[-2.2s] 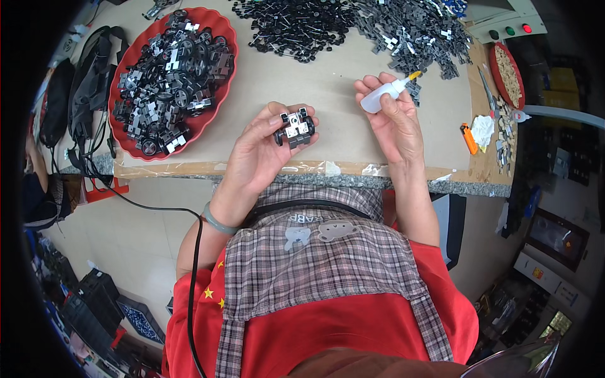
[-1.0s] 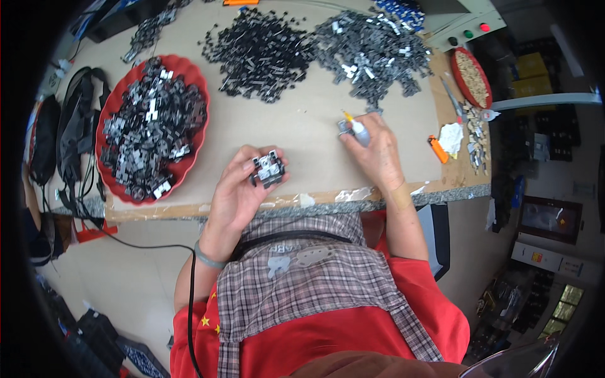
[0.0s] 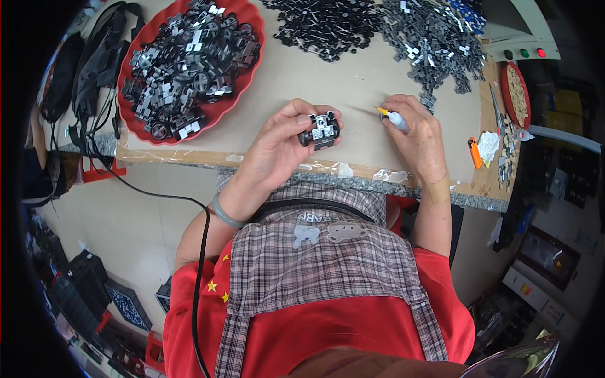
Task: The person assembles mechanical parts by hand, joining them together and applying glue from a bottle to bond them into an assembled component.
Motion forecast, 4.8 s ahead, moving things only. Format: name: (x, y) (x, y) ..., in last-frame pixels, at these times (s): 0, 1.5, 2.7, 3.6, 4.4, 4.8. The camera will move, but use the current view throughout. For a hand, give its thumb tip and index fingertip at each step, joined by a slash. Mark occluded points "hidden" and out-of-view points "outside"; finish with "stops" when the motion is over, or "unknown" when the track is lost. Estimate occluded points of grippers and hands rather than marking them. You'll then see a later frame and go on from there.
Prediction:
glue bottle with yellow nozzle: (396, 120) (384, 147) (363, 125) outside outside (356, 31)
black wheeled brick assembly: (321, 129) (335, 140) (326, 108) hidden hidden hidden
black wheeled brick assembly: hidden hidden hidden outside outside (308, 48)
small gray plastic plate: (383, 115) (345, 136) hidden hidden hidden hidden
left hand: (309, 116)/(317, 115) (332, 128)/(338, 118) (324, 122)/(329, 104) (325, 140)/(334, 126) (325, 140)/(335, 126) (301, 114)/(296, 79)
right hand: (389, 122)/(390, 107) (349, 146)/(351, 126) (330, 126)/(338, 126) outside outside (323, 45)/(324, 37)

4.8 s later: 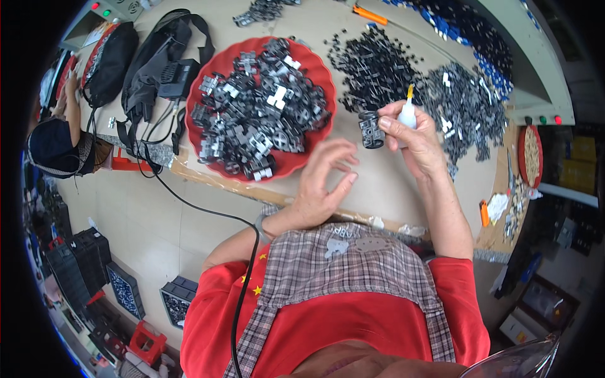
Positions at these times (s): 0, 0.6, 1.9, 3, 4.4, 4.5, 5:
glue bottle with yellow nozzle: (407, 113) (414, 161) (410, 137) (404, 190) (406, 183) stops
black wheeled brick assembly: (372, 129) (368, 174) (366, 176) (366, 183) (360, 181) stops
small axle with black wheels: hidden hidden (392, 128) (368, 168) (363, 166) stops
left hand: (352, 175)/(354, 147) (360, 178)/(366, 155) (354, 165)/(371, 155) (354, 163)/(377, 165) (347, 163)/(373, 165) stops
right hand: (380, 122)/(381, 113) (391, 161)/(391, 153) (403, 136)/(404, 127) (382, 196)/(384, 174) (399, 186)/(417, 160) stops

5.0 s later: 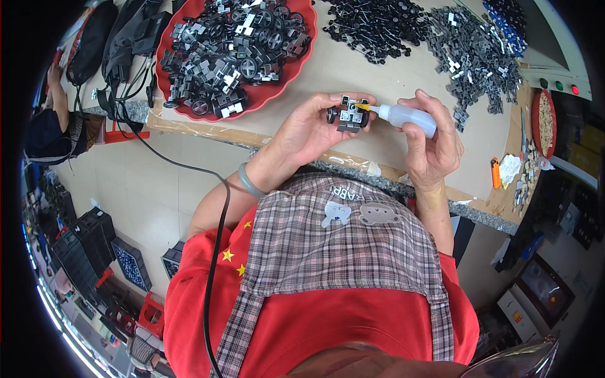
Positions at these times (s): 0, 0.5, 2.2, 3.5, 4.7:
glue bottle with yellow nozzle: (406, 118) (414, 119) (410, 124) (439, 119) (439, 121)
left hand: (335, 94)/(370, 99) (335, 96)/(366, 98) (334, 93)/(368, 94) (326, 94)/(358, 91) unknown
right hand: (396, 123)/(418, 93) (405, 123)/(428, 96) (399, 129)/(423, 101) (426, 118)/(445, 109) (428, 119)/(436, 109)

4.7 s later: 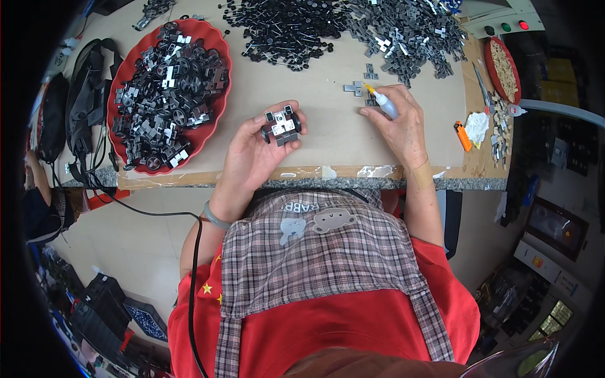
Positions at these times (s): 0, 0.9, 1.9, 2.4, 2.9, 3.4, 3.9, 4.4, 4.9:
glue bottle with yellow nozzle: (385, 104) (394, 109) (379, 135) (363, 142) (354, 158) (356, 125) (342, 132) (342, 127) (289, 69)
black wheeled brick assembly: hidden (282, 127) (303, 141) (309, 148) (308, 148) (314, 131) (302, 126) (301, 122) (222, 84)
small gray plastic plate: (372, 100) (378, 115) (344, 126) (327, 136) (324, 136) hidden hidden hidden hidden
right hand: (373, 106)/(378, 94) (380, 111)/(388, 110) (351, 136)/(348, 118) (333, 147)/(331, 130) (336, 156)/(331, 134) (328, 144)/(330, 129) (314, 139)/(320, 130) (317, 135)/(324, 132) (258, 86)/(264, 75)

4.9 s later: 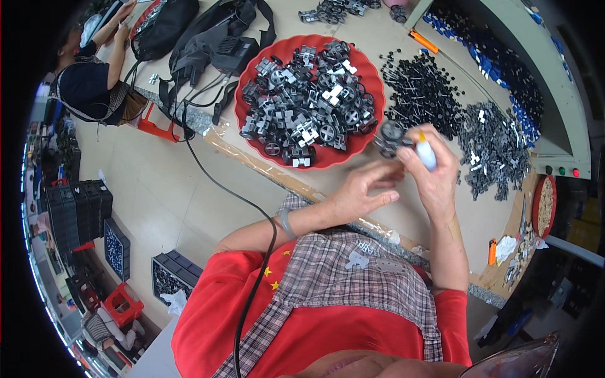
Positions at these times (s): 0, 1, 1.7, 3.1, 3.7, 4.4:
glue bottle with yellow nozzle: (425, 153) (330, 16) (443, 101) (438, 195) (446, 150) (435, 193)
black wheeled brick assembly: (392, 139) (311, 15) (314, 15) (314, 15) (314, 15) hidden
black wheeled brick assembly: hidden hidden (415, 90) (392, 175) (390, 186) (391, 190)
small axle with black wheels: hidden hidden hidden hidden (437, 143) (417, 178)
left hand: (396, 195)/(402, 161) (393, 201)/(404, 195) (390, 193)/(401, 188) (384, 174)/(396, 158) (381, 177)/(400, 170) (384, 179)/(403, 177)
right hand: (399, 151)/(405, 144) (327, 22)/(334, 11) (426, 104)/(429, 97) (419, 190)/(423, 179) (440, 148)/(445, 144) (422, 187)/(427, 178)

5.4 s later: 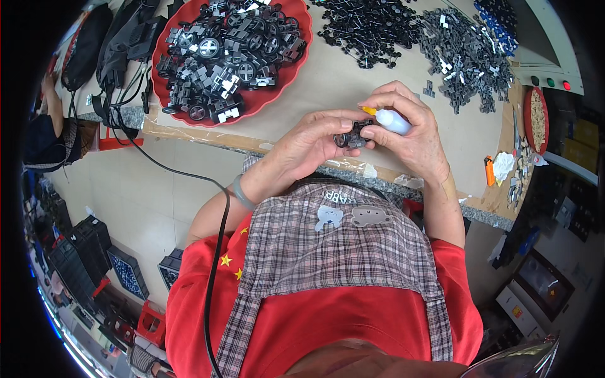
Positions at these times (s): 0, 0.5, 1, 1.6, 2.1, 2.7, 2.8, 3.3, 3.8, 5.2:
glue bottle with yellow nozzle: (390, 120) (389, 108) (410, 121) (407, 128) (400, 127) (411, 129) (409, 128) (406, 129) (397, 138) (406, 137)
black wheeled brick assembly: (354, 135) (352, 131) (342, 119) stops
small axle with black wheels: (361, 124) (355, 118) (346, 106) (348, 109) hidden hidden hidden hidden hidden hidden
left hand: (346, 122)/(366, 119) (340, 112)/(367, 114) (327, 102)/(360, 104) (328, 103)/(362, 104) (331, 104)/(364, 105) (333, 107)/(361, 100) stops
right hand: (363, 128)/(363, 109) (364, 116)/(369, 94) (392, 126)/(403, 100) (394, 134)/(418, 100) (385, 134)/(414, 100) (396, 136)/(428, 103) (393, 137)/(425, 103) (390, 137)/(422, 105) (382, 145)/(412, 111) (391, 142)/(421, 114)

